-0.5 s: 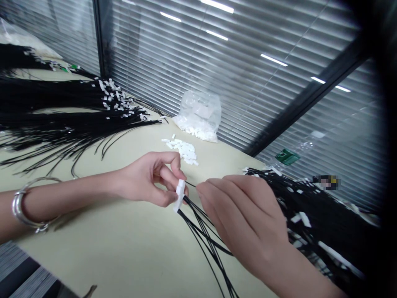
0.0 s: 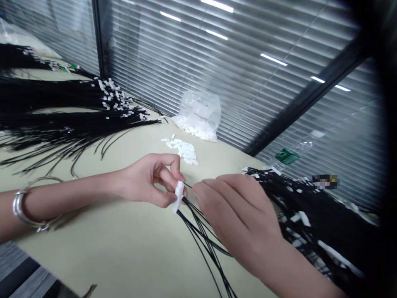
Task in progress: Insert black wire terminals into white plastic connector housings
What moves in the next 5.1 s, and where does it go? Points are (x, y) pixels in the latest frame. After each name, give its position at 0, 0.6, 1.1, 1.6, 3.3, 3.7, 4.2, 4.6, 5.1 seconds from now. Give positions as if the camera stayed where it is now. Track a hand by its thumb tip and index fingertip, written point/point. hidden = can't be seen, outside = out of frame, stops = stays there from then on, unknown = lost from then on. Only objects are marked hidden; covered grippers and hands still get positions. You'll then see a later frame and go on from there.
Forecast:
white connector with black wires: (179, 197) (175, 195) (177, 201) (176, 190) (181, 194) (184, 201) (184, 202) stops
left hand: (175, 200)/(174, 184) (171, 199)/(173, 181) (174, 205)/(173, 187) (173, 194)/(174, 177) (179, 197)/(178, 178) (183, 205)/(181, 183) stops
right hand: (202, 198)/(199, 194) (240, 150)/(235, 163) (219, 159)/(203, 151) (222, 159)/(231, 160) unknown

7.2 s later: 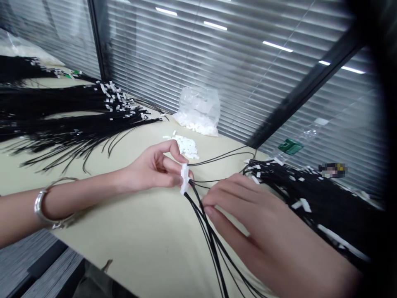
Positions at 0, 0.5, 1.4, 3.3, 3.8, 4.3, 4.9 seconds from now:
white connector with black wires: (185, 179) (187, 181) (187, 176) (178, 163) (179, 167) (185, 180) (188, 190)
left hand: (183, 179)/(181, 164) (182, 185)/(181, 171) (186, 180)/(182, 165) (178, 163)/(173, 148) (178, 168)/(174, 153) (183, 183)/(181, 165) (185, 194)/(185, 175)
right hand: (214, 206)/(210, 221) (197, 205)/(203, 215) (212, 185)/(217, 199) unknown

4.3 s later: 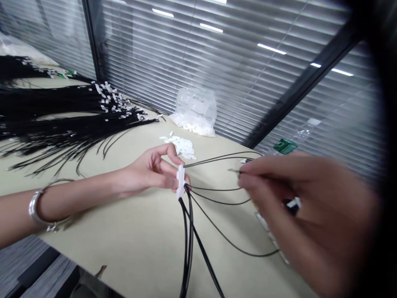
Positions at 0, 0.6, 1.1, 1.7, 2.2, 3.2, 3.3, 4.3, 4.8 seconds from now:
white connector with black wires: (181, 181) (184, 192) (183, 192) (184, 192) (185, 192) (178, 169) (180, 168) (180, 175) (182, 174)
left hand: (179, 184)/(177, 167) (181, 196)/(180, 177) (181, 195)/(182, 178) (182, 195)/(186, 180) (182, 195)/(188, 180) (179, 169)/(176, 157) (180, 169)/(175, 157) (180, 177)/(175, 163) (181, 177)/(176, 161)
right hand: (245, 179)/(240, 172) (205, 195)/(206, 189) (210, 195)/(202, 184) (204, 201)/(199, 190) (204, 196)/(199, 187) (241, 157)/(244, 134) (248, 153)/(246, 146) (242, 158)/(234, 147) unknown

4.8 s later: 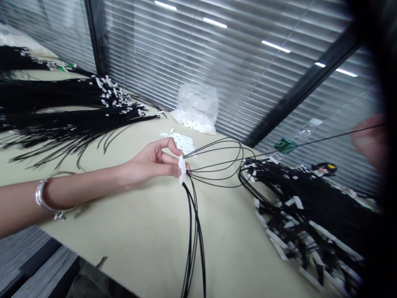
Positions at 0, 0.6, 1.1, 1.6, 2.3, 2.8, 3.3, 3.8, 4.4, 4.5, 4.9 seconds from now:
white connector with black wires: (182, 170) (185, 185) (186, 187) (187, 188) (181, 174) stops
left hand: (182, 172)/(177, 157) (185, 188)/(182, 174) (185, 190)/(186, 178) (186, 191)/(186, 180) (181, 177)/(179, 163) (179, 173)/(178, 158) (179, 174)/(178, 159) (180, 179)/(179, 164) (179, 175)/(178, 160) (179, 175)/(178, 161) (178, 178)/(176, 164)

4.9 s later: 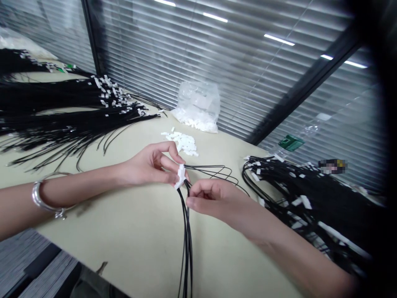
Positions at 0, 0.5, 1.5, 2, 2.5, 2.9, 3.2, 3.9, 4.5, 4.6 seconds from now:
white connector with black wires: (181, 176) (178, 173) (177, 166) (178, 167) (183, 179) (186, 187) stops
left hand: (179, 180)/(177, 165) (178, 175)/(175, 161) (177, 167)/(174, 153) (178, 169)/(175, 155) (184, 180)/(181, 166) (186, 189)/(185, 177) stops
right hand: (187, 199)/(191, 206) (199, 185)/(205, 199) unknown

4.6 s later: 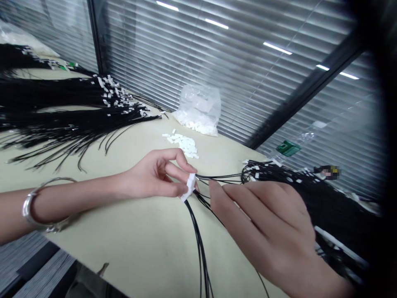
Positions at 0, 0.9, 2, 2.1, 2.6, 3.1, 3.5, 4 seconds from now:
white connector with black wires: (190, 187) (192, 187) (181, 173) (181, 173) (181, 172) (181, 171) (181, 172) (184, 176)
left hand: (189, 189)/(189, 176) (189, 189)/(197, 179) (182, 173)/(184, 157) (180, 172)/(183, 156) (181, 173)/(182, 157) (181, 171)/(182, 156) (180, 172)/(178, 155) (183, 178)/(179, 158)
right hand: (220, 198)/(212, 193) (218, 197)/(210, 190) (221, 215)/(211, 207) (221, 209)/(211, 201) (224, 203)/(210, 194) (215, 211)/(205, 208) (245, 199)/(226, 192) (241, 199)/(229, 183)

